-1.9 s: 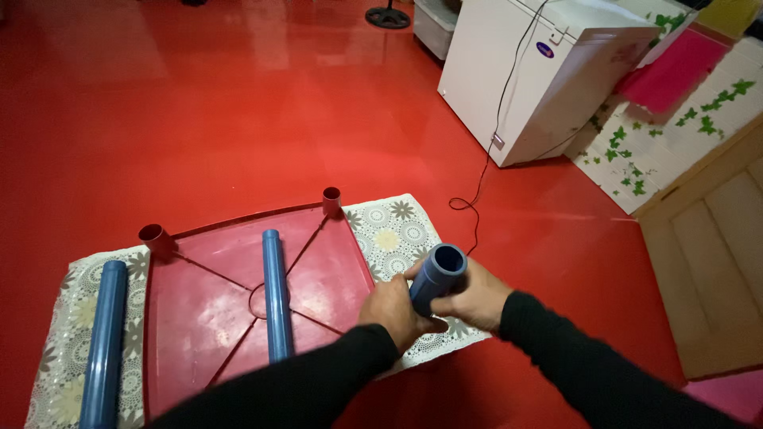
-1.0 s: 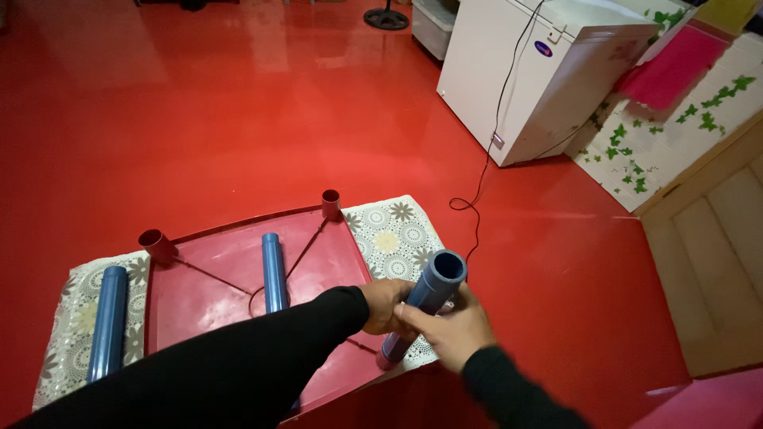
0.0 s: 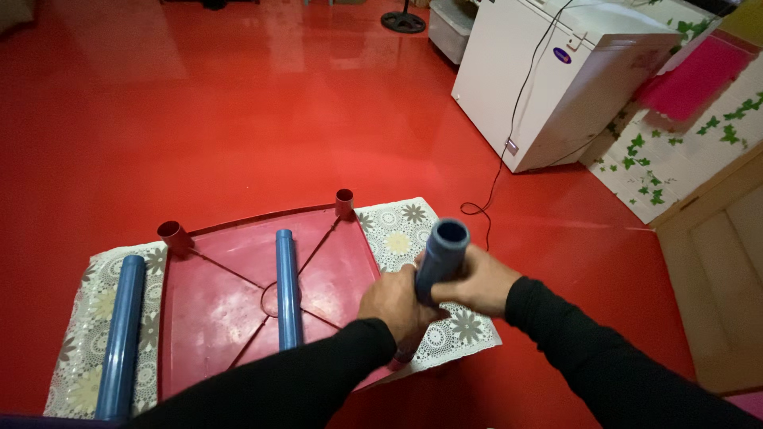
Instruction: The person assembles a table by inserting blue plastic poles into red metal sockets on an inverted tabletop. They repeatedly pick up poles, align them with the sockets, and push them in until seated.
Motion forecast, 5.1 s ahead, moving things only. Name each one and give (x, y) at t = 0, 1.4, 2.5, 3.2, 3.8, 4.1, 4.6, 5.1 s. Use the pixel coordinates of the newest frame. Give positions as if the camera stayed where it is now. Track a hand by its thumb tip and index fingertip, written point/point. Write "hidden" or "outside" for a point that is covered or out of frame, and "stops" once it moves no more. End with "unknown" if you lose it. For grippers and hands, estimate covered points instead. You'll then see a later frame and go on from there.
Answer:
blue plastic pole: (432, 280) (353, 269) (324, 301) (325, 307) (322, 307) (316, 307) (264, 323) (264, 323)
left hand: (448, 316)/(415, 288) (351, 256)/(354, 263) (326, 312)/(324, 307) (330, 317)/(324, 316) (337, 321)/(320, 320) (346, 322)/(326, 309) (353, 347)/(329, 300) (348, 358)/(314, 307)
right hand: (431, 299)/(421, 266) (353, 264)/(358, 262) (326, 305)/(335, 303) (327, 311)/(340, 313) (332, 309)/(351, 291) (345, 310)/(358, 281) (378, 339)/(386, 278) (376, 343)/(380, 273)

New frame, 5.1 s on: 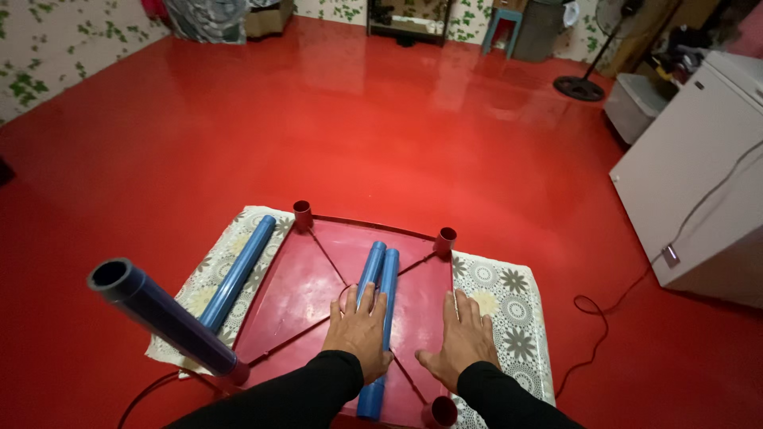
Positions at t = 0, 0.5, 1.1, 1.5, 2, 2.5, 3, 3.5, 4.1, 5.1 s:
blue plastic pole: (176, 325) (176, 325) (176, 325) (176, 325) (194, 312) (192, 311) (187, 311) (187, 291) (192, 305) (190, 303)
left hand: (388, 355)/(379, 293) (332, 346)/(311, 283) (179, 321)/(112, 258) (157, 329)/(82, 285) (212, 306)/(214, 292) (201, 308)/(204, 292) (199, 302)/(197, 289) (210, 279)/(192, 285) (198, 313)/(215, 285) (202, 310)/(206, 292)
right hand: (420, 356)/(453, 293) (361, 337)/(388, 264) (201, 324)/(202, 241) (157, 310)/(163, 245) (130, 288)/(168, 261) (123, 285)/(170, 257) (127, 289)/(165, 262) (170, 280)/(140, 279) (116, 296)/(160, 248) (138, 281)/(148, 261)

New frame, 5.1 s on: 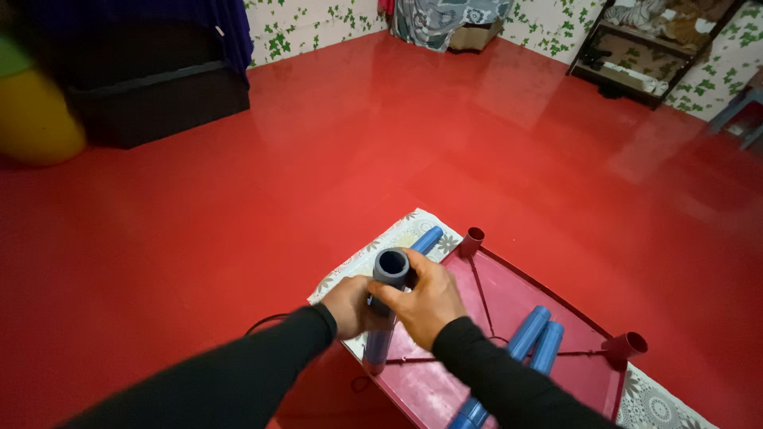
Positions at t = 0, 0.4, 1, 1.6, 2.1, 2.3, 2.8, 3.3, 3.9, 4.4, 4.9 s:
blue plastic pole: (383, 313) (385, 300) (382, 316) (383, 318) (387, 299) (388, 296) (384, 304) (383, 302) (389, 307) (394, 295) (390, 311)
left hand: (391, 325)/(395, 307) (407, 316)/(377, 303) (369, 336)/(386, 298) (385, 335)/(402, 318) (413, 313)/(383, 295) (418, 309)/(380, 295) (389, 322)/(391, 286) (379, 333)/(406, 307) (393, 325)/(397, 302) (419, 315)/(382, 303) (395, 336)/(399, 290)
right hand: (375, 288)/(382, 269) (398, 301)/(370, 275) (364, 301)/(397, 263) (374, 297)/(390, 286) (403, 301)/(374, 281) (411, 295)/(375, 280) (368, 300)/(392, 279) (366, 285)/(393, 270) (390, 298)/(395, 280) (408, 299)/(382, 279) (371, 298)/(415, 234)

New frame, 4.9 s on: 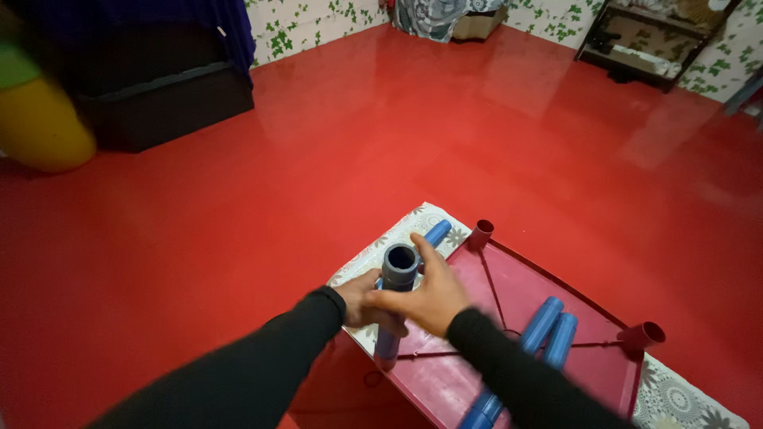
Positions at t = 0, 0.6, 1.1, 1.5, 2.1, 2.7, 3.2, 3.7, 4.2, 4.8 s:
left hand: (399, 333)/(402, 286) (388, 312)/(409, 301) (410, 311)/(395, 286) (421, 306)/(401, 285) (377, 321)/(395, 301) (383, 326)/(400, 302) (411, 312)/(386, 299) (413, 316)/(379, 298) (382, 326)/(420, 298) (411, 320)/(399, 297)
right hand: (373, 296)/(416, 230) (380, 285)/(393, 260) (396, 291)/(374, 274) (408, 293)/(377, 272) (371, 295)/(419, 261) (386, 294)/(406, 267) (415, 291)/(386, 268) (399, 303)/(388, 255) (381, 289)/(410, 266) (407, 299)/(390, 270)

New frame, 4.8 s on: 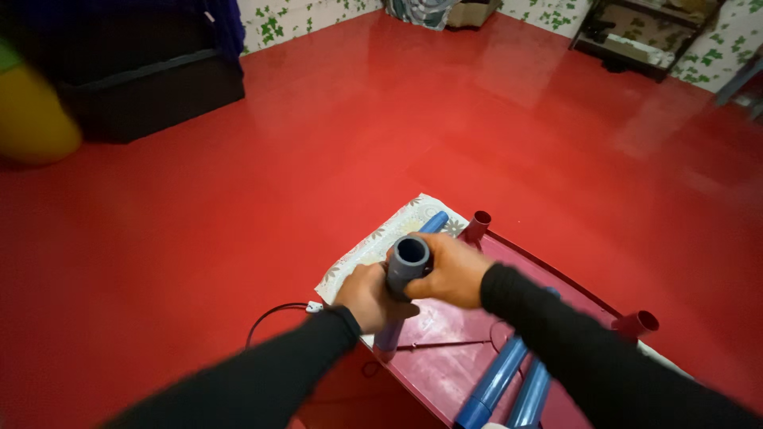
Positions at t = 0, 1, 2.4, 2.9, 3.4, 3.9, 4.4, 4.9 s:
left hand: (410, 313)/(398, 290) (385, 316)/(392, 295) (410, 325)/(386, 304) (390, 317)/(396, 299) (385, 321)/(415, 295) (410, 313)/(395, 301) (403, 322)/(382, 288) (385, 319)/(402, 302)
right hand: (407, 293)/(390, 263) (388, 290)/(396, 222) (428, 289)/(385, 275) (401, 298)/(392, 240) (374, 283)/(399, 271) (404, 294)/(387, 267) (434, 292)/(387, 277) (388, 295)/(402, 245)

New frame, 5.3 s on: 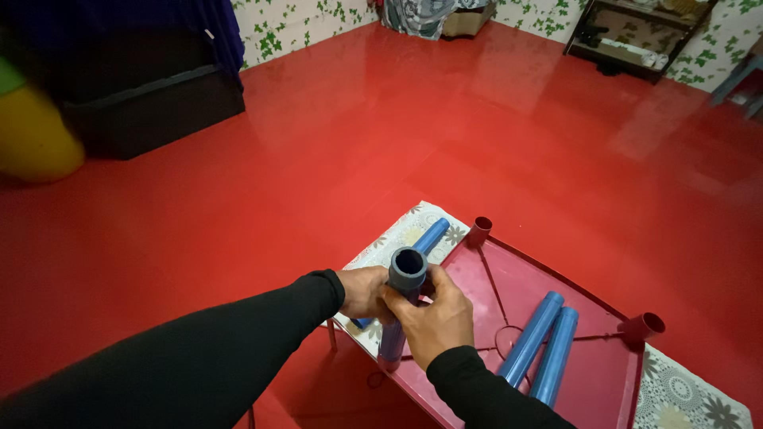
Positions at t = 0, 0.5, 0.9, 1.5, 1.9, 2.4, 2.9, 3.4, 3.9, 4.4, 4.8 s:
left hand: (388, 323)/(407, 309) (423, 313)/(398, 290) (411, 316)/(383, 279) (388, 317)/(411, 293) (398, 314)/(398, 293) (424, 317)/(397, 302) (398, 317)/(404, 291) (390, 319)/(418, 296) (406, 314)/(407, 291) (423, 322)/(398, 308) (408, 321)/(408, 295)
right hand: (384, 291)/(406, 275) (421, 291)/(385, 272) (423, 283)/(383, 269) (381, 285)/(408, 258) (386, 280)/(405, 261) (423, 285)/(385, 272) (416, 286)/(382, 260) (378, 292)/(409, 262) (397, 292)/(400, 269) (435, 291)/(388, 280) (430, 287)/(382, 258)

